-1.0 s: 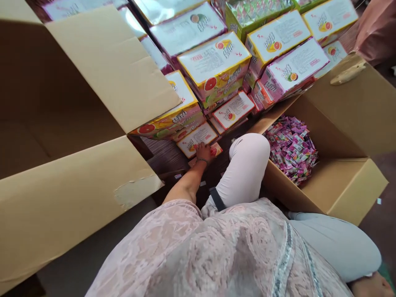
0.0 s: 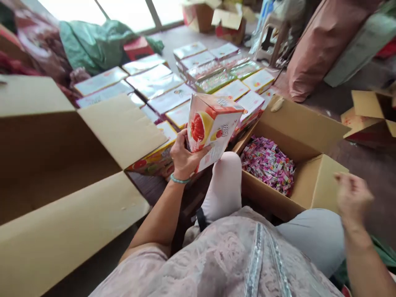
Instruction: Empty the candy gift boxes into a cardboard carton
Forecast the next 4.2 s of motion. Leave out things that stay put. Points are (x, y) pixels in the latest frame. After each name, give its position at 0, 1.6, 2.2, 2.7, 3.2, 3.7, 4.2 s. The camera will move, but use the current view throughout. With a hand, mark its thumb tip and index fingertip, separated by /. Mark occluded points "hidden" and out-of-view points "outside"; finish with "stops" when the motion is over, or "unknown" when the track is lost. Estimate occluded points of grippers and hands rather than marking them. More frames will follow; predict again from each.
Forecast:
red grapefruit candy box: (212, 129) (294, 152) (295, 150) (295, 149) (322, 139) (306, 140) (307, 136)
white printed box lid: hidden hidden (306, 153) outside (359, 245) stops
left hand: (212, 148)/(194, 134) (287, 140)/(284, 147) unknown
right hand: (330, 169)/(321, 169) (306, 142)/(295, 155) (325, 150)/(313, 154) outside (308, 155)/(321, 149) (325, 149)/(327, 140) (314, 156)/(325, 149)

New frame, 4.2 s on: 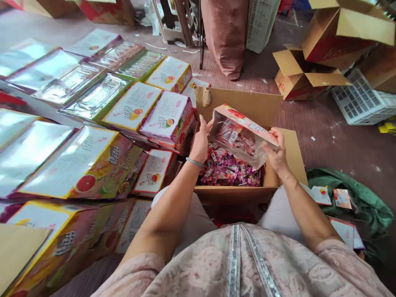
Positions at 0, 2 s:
left hand: (203, 114)/(220, 119) (165, 173)/(146, 164)
right hand: (263, 145)/(271, 130) (318, 184)/(330, 170)

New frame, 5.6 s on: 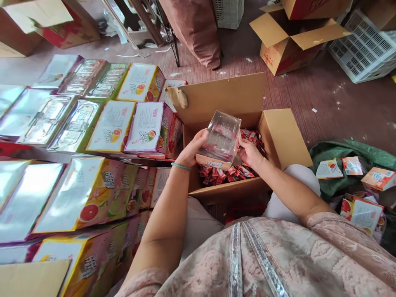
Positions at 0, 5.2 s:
left hand: (205, 129)/(212, 128) (208, 136)/(216, 136)
right hand: (235, 137)/(238, 140) (244, 120)/(245, 133)

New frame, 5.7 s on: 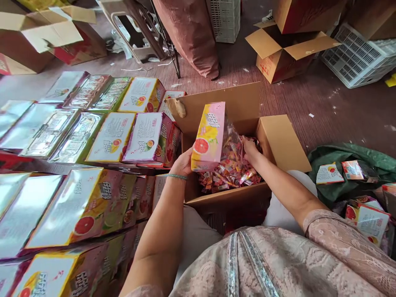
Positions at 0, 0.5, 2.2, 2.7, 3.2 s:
yellow and pink candy box: (209, 136) (221, 142) hidden hidden hidden
yellow and pink candy box: (77, 208) (77, 208) (77, 208) (168, 187) (228, 173)
left hand: (199, 146)/(205, 142) (192, 137)/(209, 137) unknown

